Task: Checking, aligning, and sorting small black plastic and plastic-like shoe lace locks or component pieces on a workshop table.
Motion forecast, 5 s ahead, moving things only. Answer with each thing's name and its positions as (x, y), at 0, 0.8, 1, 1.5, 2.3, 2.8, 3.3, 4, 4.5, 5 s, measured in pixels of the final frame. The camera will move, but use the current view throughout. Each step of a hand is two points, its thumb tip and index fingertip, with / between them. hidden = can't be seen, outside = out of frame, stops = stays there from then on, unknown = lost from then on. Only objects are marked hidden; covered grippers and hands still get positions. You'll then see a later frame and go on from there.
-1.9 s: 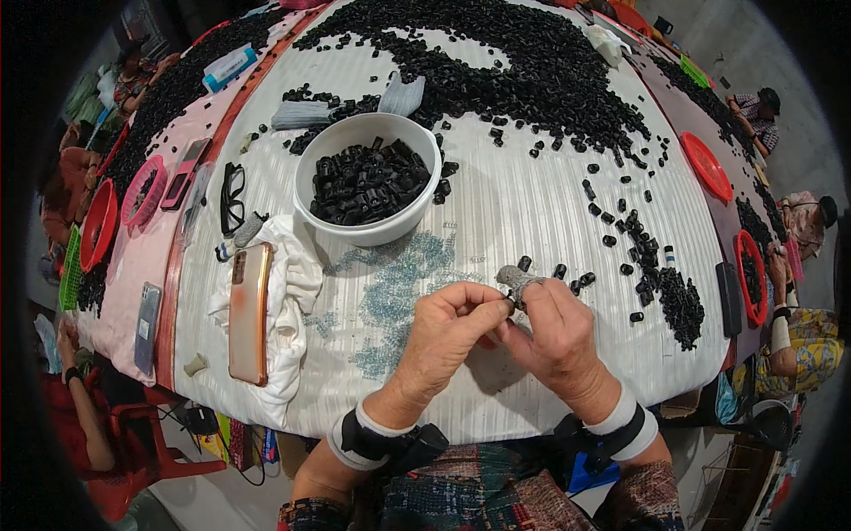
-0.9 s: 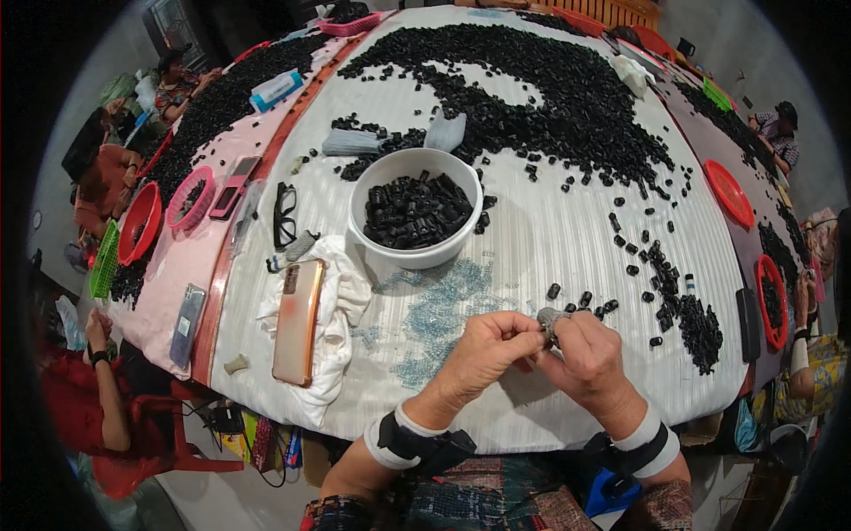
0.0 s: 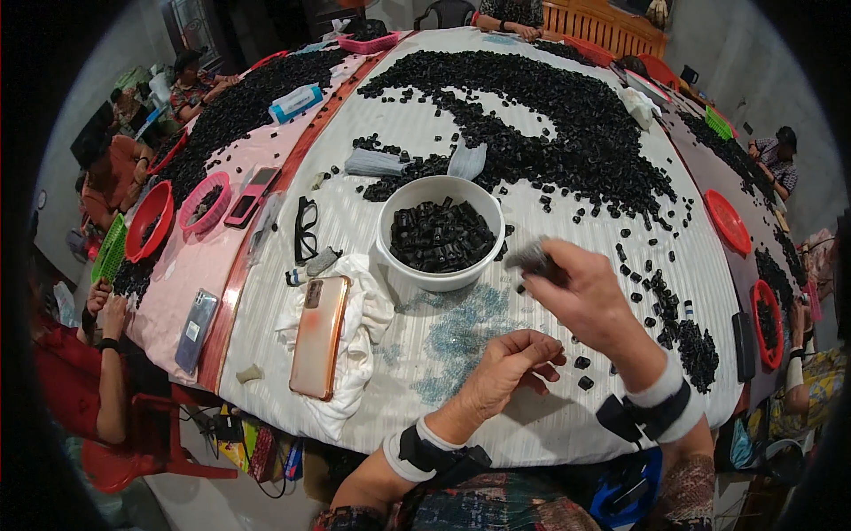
black plastic cord lock barrel: hidden hidden hidden hidden hidden hidden hidden (554, 331) (529, 323) (541, 339)
handful of black plastic pieces: hidden (621, 204) (620, 199) (577, 204) (594, 304) (601, 303) stops
left hand: (550, 343)/(559, 349) (542, 352)/(548, 356) (532, 352)/(539, 358) (527, 355)/(535, 357) (517, 325)/(521, 336) (501, 311)/(507, 321) (518, 323)/(520, 332) (536, 338)/(535, 334) (524, 321)/(527, 316) (540, 348)/(537, 333)
right hand: (530, 280)/(526, 263) (625, 221)/(635, 209) (615, 211)/(628, 195) (565, 211)/(576, 188) (581, 367)/(586, 341) (592, 392)/(592, 379) (569, 361)/(566, 348) (564, 341)/(568, 316) (574, 357)/(571, 343) (578, 347)/(582, 328)

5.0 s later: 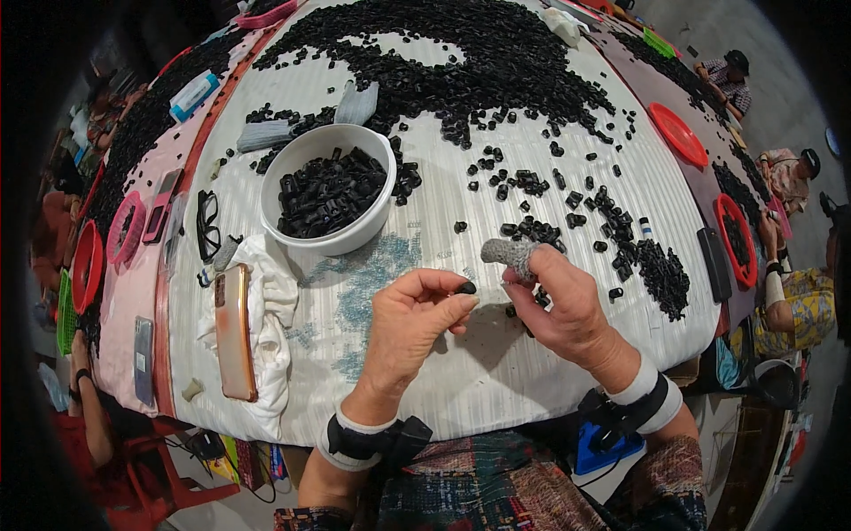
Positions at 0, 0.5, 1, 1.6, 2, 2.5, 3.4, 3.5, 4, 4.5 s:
black plastic cord lock plunger: (460, 227) (460, 227) (460, 227) (460, 227) (460, 227) (460, 227) (460, 227) (460, 227) (471, 242) (484, 259)
right hand: (515, 290)/(513, 268) (506, 292)/(504, 272) (499, 292)/(499, 272) (505, 301)/(497, 283) (505, 300)/(502, 279) (501, 294)/(500, 279) (509, 296)/(508, 279) (507, 291)/(501, 275) (478, 233)/(465, 219) (493, 257)/(485, 240)

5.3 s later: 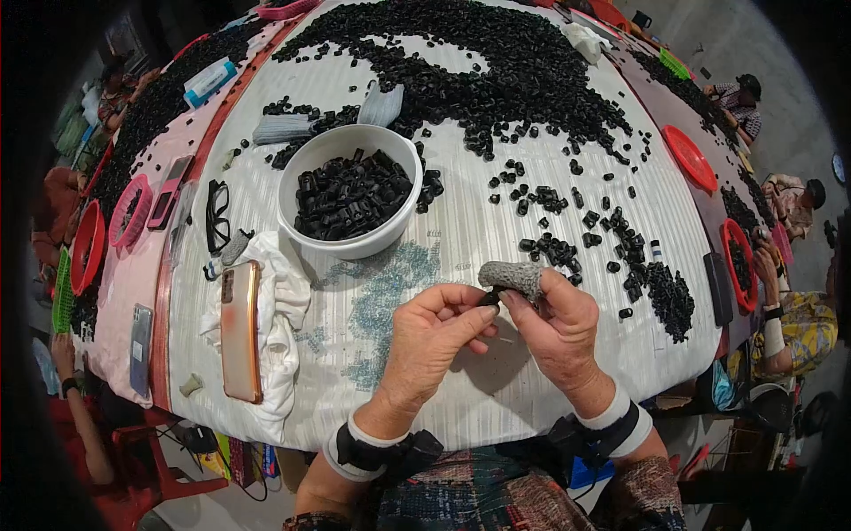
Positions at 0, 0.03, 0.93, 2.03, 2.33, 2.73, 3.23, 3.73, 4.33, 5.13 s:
black plastic cord lock barrel: (488, 300) (488, 300) (491, 301) (487, 308) (495, 311) (494, 314) (502, 309) (507, 313) (456, 233) hidden
black plastic cord lock plunger: (499, 291) (498, 291) (497, 299) hidden hidden hidden (506, 307) (510, 313) (461, 223) hidden
left hand: (488, 310)/(486, 296) (488, 310)/(486, 296) (487, 307)/(487, 299) (483, 311)/(485, 308) (488, 312)/(490, 309) (482, 310)/(489, 311) (490, 311)/(497, 315) (501, 319)/(503, 319) (484, 294)/(491, 302) (479, 298)/(481, 300)
right hand: (505, 298)/(507, 280) (505, 299)/(506, 280) (507, 305)/(506, 288) (483, 330)/(501, 307) (495, 328)/(507, 308) (491, 327)/(511, 322) (497, 326)/(518, 316) (510, 332)/(520, 306) (475, 224)/(458, 198) (577, 300)/(578, 288)

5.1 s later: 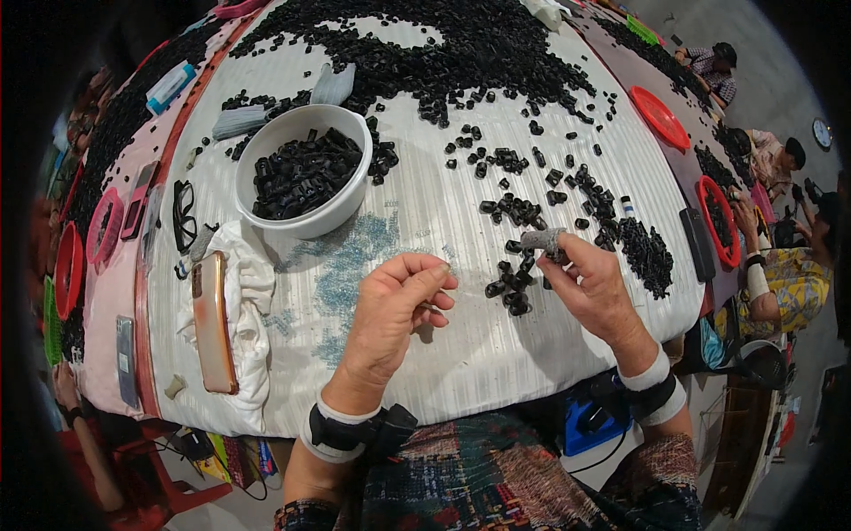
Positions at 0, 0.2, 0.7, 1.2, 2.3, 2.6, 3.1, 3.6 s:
black plastic cord lock barrel: hidden (525, 274) (492, 279) (472, 285) (412, 244) (435, 249) (456, 268) (468, 280)
left hand: (438, 267)/(442, 269) (433, 264)/(436, 267) (443, 275)/(445, 270) (451, 279)/(458, 270) (401, 249)/(405, 244) (428, 259)/(431, 248) (452, 277)/(453, 262) (471, 287)/(468, 273)
right hand: (544, 262)/(544, 250) (537, 285)/(532, 265) (499, 291)/(493, 260) (481, 295)/(482, 261) (464, 277)/(461, 259) (472, 265)/(461, 238) (491, 272)/(474, 249) (503, 282)/(487, 261)

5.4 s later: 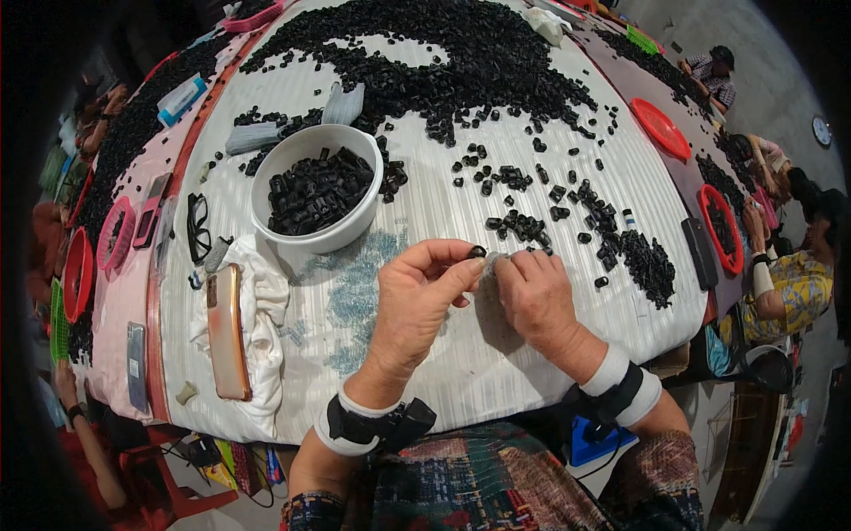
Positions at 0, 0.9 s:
right hand: (506, 280)/(501, 270) (516, 264)/(518, 241)

